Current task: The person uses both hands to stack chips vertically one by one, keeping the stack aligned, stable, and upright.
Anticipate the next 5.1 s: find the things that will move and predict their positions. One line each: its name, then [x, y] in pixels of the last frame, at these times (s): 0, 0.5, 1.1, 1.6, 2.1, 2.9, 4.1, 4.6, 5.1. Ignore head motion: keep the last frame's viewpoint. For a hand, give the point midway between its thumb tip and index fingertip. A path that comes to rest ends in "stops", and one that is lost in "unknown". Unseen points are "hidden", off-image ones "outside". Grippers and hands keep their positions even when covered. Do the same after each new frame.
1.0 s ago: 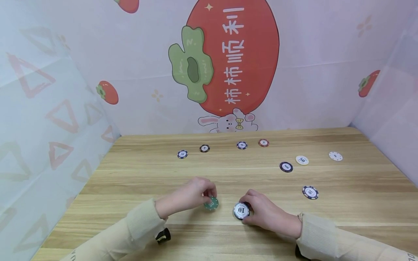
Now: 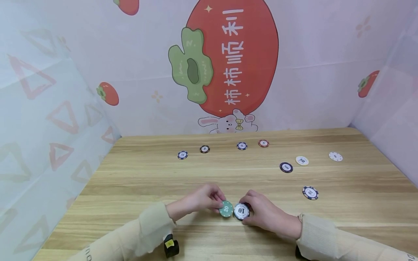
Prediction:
green 20 poker chip: [226, 209] [232, 210] [239, 211] stops
left hand: [221, 206] [226, 209] [232, 210] [234, 210] [235, 210] [231, 202] [193, 151] [188, 153] [184, 154]

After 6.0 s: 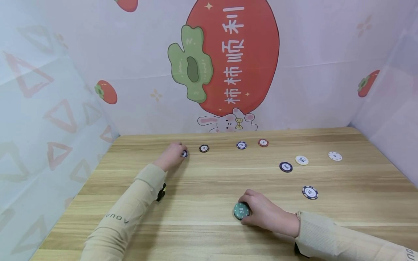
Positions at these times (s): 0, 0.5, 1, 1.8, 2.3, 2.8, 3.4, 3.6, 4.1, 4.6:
blue 10 poker chip: [184, 154] [183, 154] [183, 156] [189, 162] [198, 170] [203, 175] [209, 183] [211, 187] [219, 195] [224, 201]
left hand: [181, 155] [180, 153] [180, 155] [186, 161] [195, 169] [201, 175] [206, 182] [209, 185] [215, 192] [219, 198]

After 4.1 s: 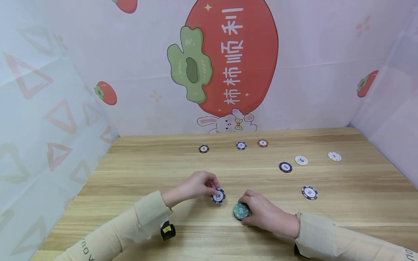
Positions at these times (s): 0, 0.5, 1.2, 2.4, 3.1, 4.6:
blue 10 poker chip: [218, 196] [223, 201] [232, 206] [240, 210] stops
left hand: [215, 193] [218, 198] [225, 203] [233, 208] [234, 208] [207, 156]

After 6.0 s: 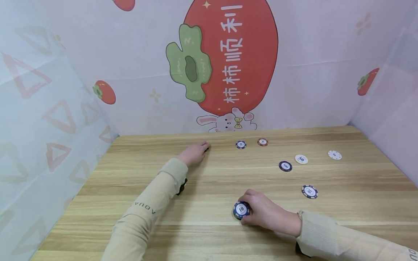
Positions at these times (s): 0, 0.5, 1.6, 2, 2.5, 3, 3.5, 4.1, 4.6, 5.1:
black 100 poker chip: [206, 149] [205, 151] [203, 154] [205, 159] [212, 166] [218, 176] [222, 185] [225, 194] [226, 197] [230, 202]
left hand: [205, 149] [203, 152] [200, 153] [202, 159] [211, 166] [217, 177] [222, 185] [225, 192] [224, 194] [227, 199]

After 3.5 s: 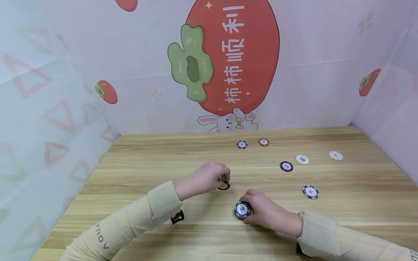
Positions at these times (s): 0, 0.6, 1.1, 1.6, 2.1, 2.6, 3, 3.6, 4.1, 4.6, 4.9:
black 100 poker chip: [223, 186] [227, 194] [228, 197] [232, 202] [236, 207] [239, 208] stops
left hand: [223, 185] [226, 192] [225, 194] [228, 199] [231, 206] [232, 207] [233, 207] [235, 208] [233, 204] [233, 203] [235, 208]

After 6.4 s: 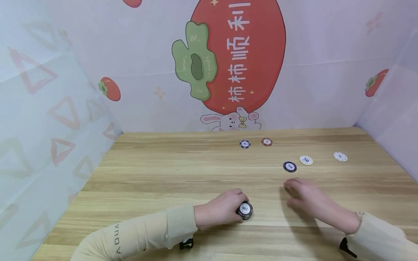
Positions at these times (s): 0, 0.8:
right hand: [284, 195] [307, 193]

